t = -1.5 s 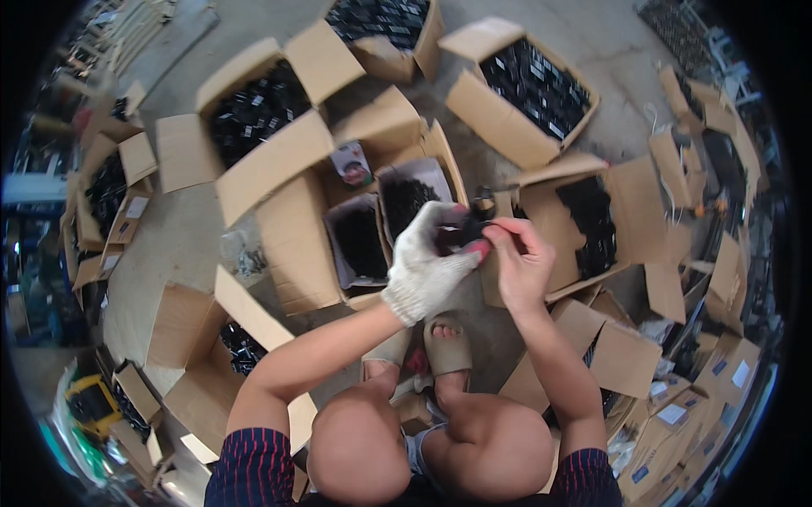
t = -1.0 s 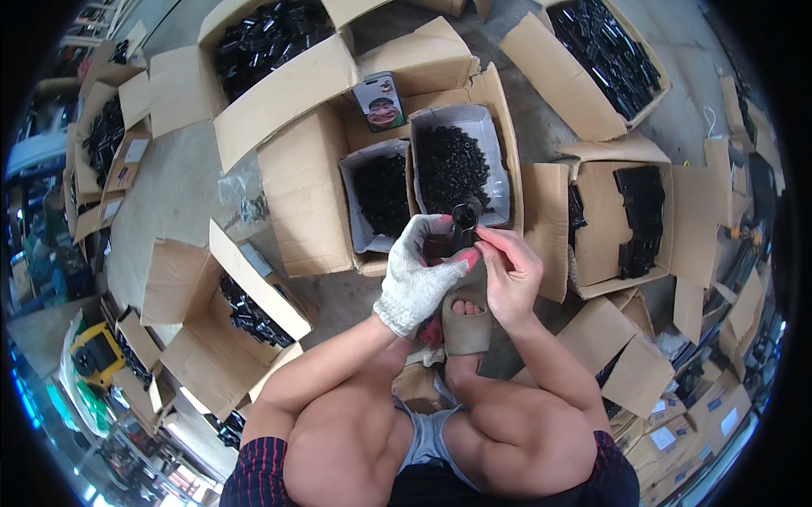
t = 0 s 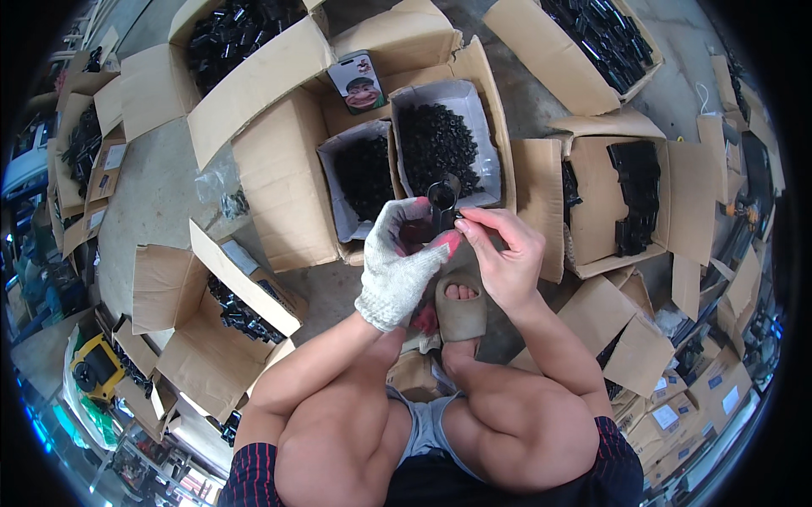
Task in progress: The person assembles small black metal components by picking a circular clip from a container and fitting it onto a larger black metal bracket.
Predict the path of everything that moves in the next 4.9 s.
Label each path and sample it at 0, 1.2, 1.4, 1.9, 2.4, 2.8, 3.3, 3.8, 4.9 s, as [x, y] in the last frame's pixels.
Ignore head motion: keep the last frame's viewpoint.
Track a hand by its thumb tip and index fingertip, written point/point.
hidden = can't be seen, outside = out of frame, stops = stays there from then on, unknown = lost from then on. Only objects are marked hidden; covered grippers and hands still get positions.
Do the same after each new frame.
black metal clamp bracket: [441, 205] [445, 204] [445, 205] [445, 204] [442, 203] [429, 190] [316, 97] [328, 86] [333, 87]
left hand: [455, 241]/[430, 209] [453, 235]/[429, 207] [452, 235]/[428, 208] [450, 234]/[426, 207] [450, 232]/[426, 205] [437, 218]/[417, 197] [336, 103]/[337, 102] [346, 93]/[335, 95] [355, 98]/[329, 100]
right hand: [463, 224]/[466, 211] [461, 210]/[467, 212] [453, 216]/[460, 213] [457, 214]/[463, 213] [456, 206]/[457, 219] [443, 189]/[453, 214] [401, 76]/[402, 70] [388, 86]/[389, 83] [396, 80]/[402, 85]

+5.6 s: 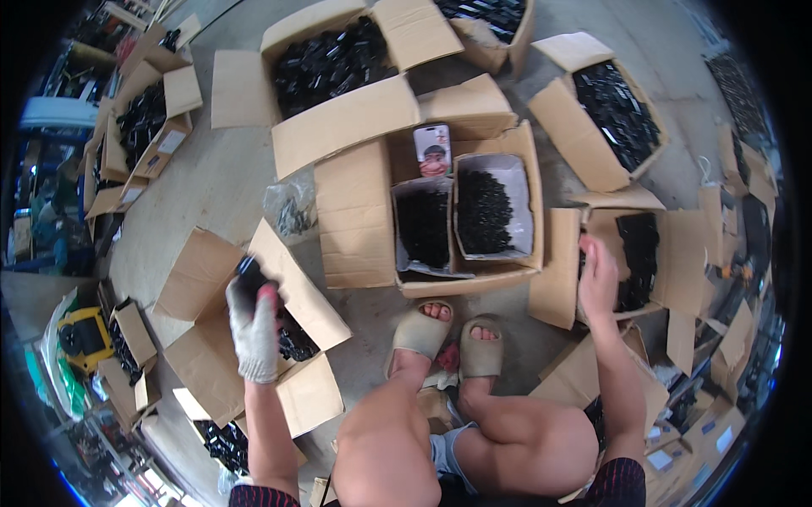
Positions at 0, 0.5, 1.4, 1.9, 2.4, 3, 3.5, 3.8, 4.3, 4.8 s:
black metal clamp bracket: [251, 275] [264, 335] hidden hidden hidden hidden hidden hidden hidden hidden
black metal clamp bracket: hidden hidden [611, 277] [621, 283] [500, 290] [454, 291] [439, 311] [444, 308] [440, 303] [436, 309]
left hand: [267, 286]/[257, 268] [258, 322]/[262, 326] [269, 342]/[264, 323] [505, 307]/[504, 276] [501, 301]/[503, 280] [450, 315]/[445, 292] [432, 337]/[432, 305] [433, 340]/[432, 305] [437, 338]/[432, 281] [441, 342]/[429, 289]
right hand: [592, 246]/[584, 240] [613, 374]/[606, 364] [608, 290]/[622, 277] [622, 294]/[627, 289] [527, 293]/[504, 271] [460, 287]/[463, 271] [442, 322]/[443, 288] [449, 318]/[456, 280] [436, 313]/[442, 281] [434, 312]/[439, 282]

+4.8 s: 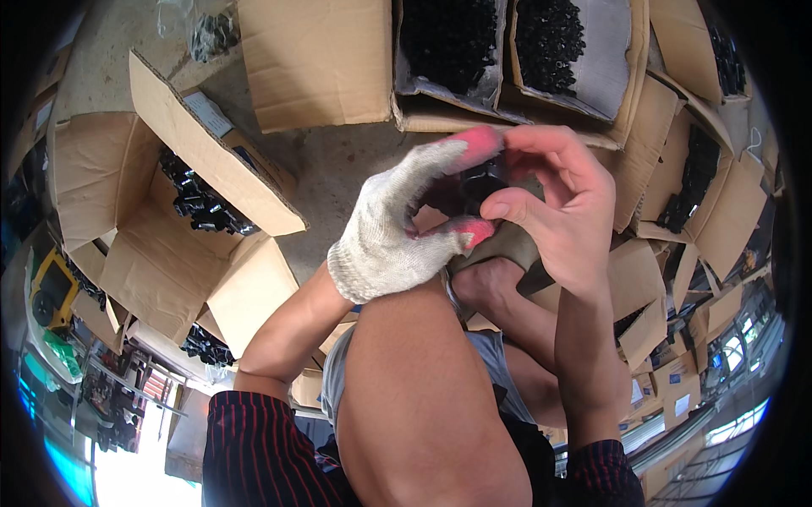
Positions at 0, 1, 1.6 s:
black metal clamp bracket: [480, 184] [405, 113] [473, 135]
left hand: [473, 238]/[464, 140] [434, 148]/[385, 71] [476, 190]/[452, 90]
right hand: [480, 195]/[498, 137] [434, 45]/[433, 26] [507, 141]/[504, 123]

